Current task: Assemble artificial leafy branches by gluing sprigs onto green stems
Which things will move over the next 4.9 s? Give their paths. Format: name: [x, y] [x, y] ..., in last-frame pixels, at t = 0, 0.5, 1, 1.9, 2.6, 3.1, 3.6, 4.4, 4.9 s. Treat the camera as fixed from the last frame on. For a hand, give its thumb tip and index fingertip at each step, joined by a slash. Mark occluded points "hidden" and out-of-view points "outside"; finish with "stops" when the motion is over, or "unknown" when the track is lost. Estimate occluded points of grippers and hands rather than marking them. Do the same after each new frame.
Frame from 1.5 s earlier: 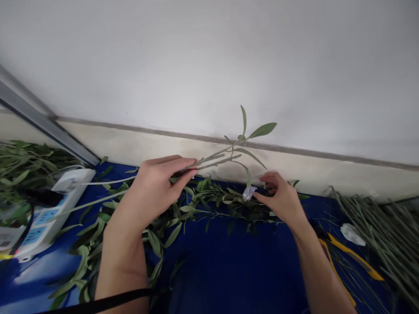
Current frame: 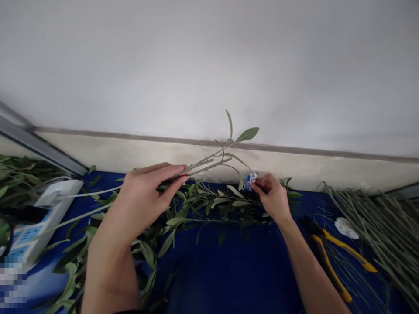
forked green stem with leaves: [204, 163] [203, 163] [179, 165] [152, 168] [190, 164] [228, 163] [242, 166] [246, 173] [248, 175]
green leaf sprig: hidden hidden hidden [156, 213] [254, 186] [331, 171] [279, 186] stops
left hand: [187, 178]/[192, 172] [185, 177]/[191, 172] [158, 180]/[163, 172] [132, 186]/[141, 172] [172, 180]/[180, 168] [208, 178]/[217, 166] [221, 180]/[232, 166] [224, 184]/[237, 170] [224, 185]/[243, 169]
right hand: [251, 184]/[263, 187] [249, 187]/[261, 188] [246, 192]/[254, 191] [169, 215]/[170, 214] [248, 175]/[255, 185] [317, 172]/[323, 167] [256, 179]/[257, 175] [257, 180]/[258, 176] [255, 181]/[258, 181]

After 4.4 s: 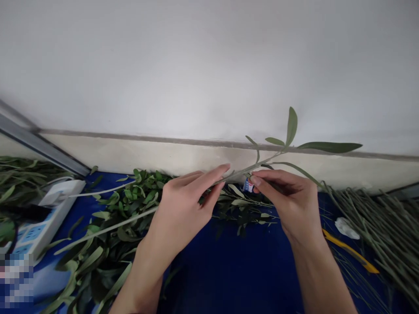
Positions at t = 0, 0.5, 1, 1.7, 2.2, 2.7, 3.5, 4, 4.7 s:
forked green stem with leaves: [241, 172] [243, 173] [243, 173] [245, 172] [235, 168] [235, 167] [224, 151] [226, 148] [242, 160]
white and blue glue tube: [249, 184] [249, 184] [249, 184] [249, 184] [249, 184] [249, 184] [269, 170] [269, 181] [269, 183]
green leaf sprig: [274, 185] [272, 185] [271, 185] [270, 184] [254, 174] [260, 173] [242, 144] [246, 133] [264, 146]
left hand: [220, 183]/[233, 168] [219, 184]/[237, 167] [221, 184]/[238, 168] [221, 186]/[242, 171] [215, 182]/[225, 172] [213, 188]/[217, 178] [210, 174]/[218, 164] [210, 175]/[224, 166] [211, 181]/[229, 173]
right hand: [253, 179]/[254, 175] [251, 180]/[254, 180] [251, 180]/[253, 181] [250, 178]/[254, 179] [245, 186]/[252, 171] [256, 177]/[262, 177] [262, 175]/[262, 174] [260, 183]/[256, 184] [257, 182]/[255, 186]

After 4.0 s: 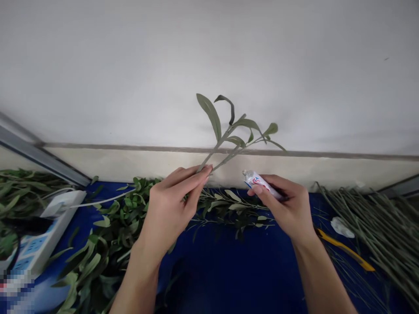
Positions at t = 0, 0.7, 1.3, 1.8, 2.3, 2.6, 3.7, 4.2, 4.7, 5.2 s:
forked green stem with leaves: [219, 155] [234, 166] [237, 168] [236, 167] [236, 167] [227, 162] [198, 161] [190, 166] [170, 178] [170, 178]
white and blue glue tube: [261, 184] [260, 186] [259, 187] [258, 186] [258, 186] [258, 185] [246, 185] stops
green leaf sprig: [237, 141] [254, 152] [256, 154] [253, 152] [254, 153] [244, 150] [216, 149] [207, 153] [191, 170] [189, 168]
left hand: [205, 181]/[218, 172] [207, 186]/[223, 179] [206, 188]/[224, 179] [207, 187]/[225, 178] [208, 187]/[225, 178] [204, 183]/[220, 175] [178, 184]/[187, 163] [168, 186]/[178, 167] [149, 195]/[161, 179] [151, 196]/[162, 177]
right hand: [252, 187]/[250, 188] [250, 186]/[249, 190] [250, 185]/[248, 193] [249, 185]/[247, 191] [249, 186]/[248, 192] [252, 187]/[250, 186] [247, 185]/[252, 183] [255, 186]/[265, 186] [183, 271]/[177, 269] [199, 242]/[203, 249]

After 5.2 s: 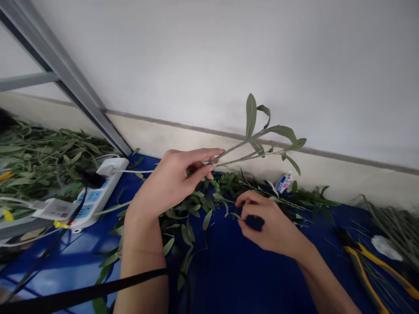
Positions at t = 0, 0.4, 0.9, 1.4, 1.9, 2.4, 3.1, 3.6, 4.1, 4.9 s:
forked green stem with leaves: [234, 154] [238, 153] [206, 150] [217, 152] [256, 158] [279, 157] [306, 168] [303, 170] [301, 172] [297, 176]
green leaf sprig: [258, 147] [260, 146] [229, 140] [238, 144] [277, 151] [302, 149] hidden hidden hidden hidden
small green leaf sprig: [236, 215] [258, 193] hidden hidden hidden hidden hidden hidden hidden hidden
green leaf sprig: hidden hidden hidden [212, 237] [293, 195] [324, 194] [337, 185] [334, 187] [334, 188] [330, 187]
left hand: [214, 168]/[225, 152] [219, 166]/[228, 152] [194, 164]/[199, 149] [203, 166]/[209, 154] [239, 171]/[248, 159] [262, 171]/[267, 158] [277, 183]/[293, 172] [274, 183]/[292, 172] [276, 184]/[290, 174] [275, 185]/[283, 185]
right hand: [241, 222]/[246, 229] [255, 204]/[262, 208] [216, 211]/[210, 207] [222, 236]/[226, 243] [291, 206]/[285, 194] [317, 198]/[313, 188] [312, 181]/[324, 182] [310, 182]/[322, 184] [310, 183]/[322, 185] [308, 182]/[337, 190]

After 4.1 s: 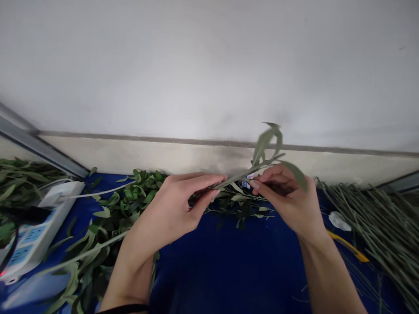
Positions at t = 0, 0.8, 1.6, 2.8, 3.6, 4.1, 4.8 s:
forked green stem with leaves: [240, 175] [238, 179] [241, 180] [217, 156] [228, 157] [231, 160] [232, 161]
green leaf sprig: hidden hidden hidden [240, 144] [254, 138] [257, 144] [259, 145]
green leaf sprig: [268, 186] [266, 185] [263, 178] [241, 164] [259, 159] [262, 164] [262, 165]
left hand: [217, 191]/[230, 179] [218, 192]/[227, 190] [219, 192]/[231, 189] [200, 176]/[208, 158] [212, 176]/[215, 173] [214, 177]/[218, 174] [214, 178]/[217, 176]
right hand: [253, 184]/[263, 184] [251, 183]/[275, 187] [250, 182]/[271, 184] [242, 180]/[251, 185] [244, 185]/[241, 186] stops

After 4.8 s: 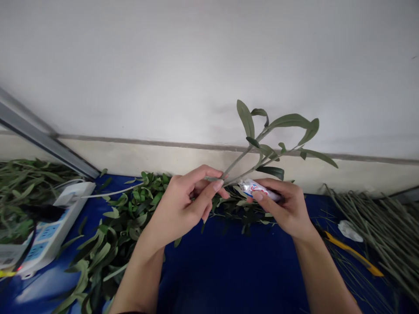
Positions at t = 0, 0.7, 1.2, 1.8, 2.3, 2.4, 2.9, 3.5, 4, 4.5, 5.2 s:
forked green stem with leaves: [240, 167] [239, 165] [226, 158] [220, 155] [201, 160] [196, 163] [175, 176] [186, 174] [231, 164] [244, 163] [250, 167]
white and blue glue tube: [258, 190] [258, 191] [263, 180] [254, 183] stops
green leaf sprig: [268, 152] [267, 152] [253, 141] [246, 141] [224, 146] [219, 149] [200, 164] [209, 162] [254, 150] [269, 150] [279, 154]
green leaf sprig: [271, 171] [272, 172] [260, 160] [253, 161] [230, 164] [225, 168] [202, 181] [211, 179] [260, 167] [282, 169] [292, 175]
long green leaf sprig: [154, 286] [154, 286] [154, 286] [154, 286] [154, 286] [154, 286] [154, 286] [162, 294] [264, 203] [272, 190] [283, 190]
left hand: [223, 183]/[226, 181] [223, 182]/[225, 180] [211, 176]/[215, 173] [205, 176]/[208, 172] [185, 178]/[191, 173] [180, 180]/[185, 176] [162, 192]/[168, 190] [172, 189]/[178, 185] [220, 179]/[221, 171] [231, 180]/[234, 169] [233, 182]/[240, 171]
right hand: [251, 193]/[247, 194] [250, 194]/[245, 192] [261, 182]/[258, 177] [252, 183]/[258, 182] [257, 186]/[268, 186] [263, 184]/[272, 185] [182, 253]/[172, 256] [183, 268]/[179, 272] [267, 222]/[265, 208] [283, 199]/[273, 199] [266, 188]/[257, 181]

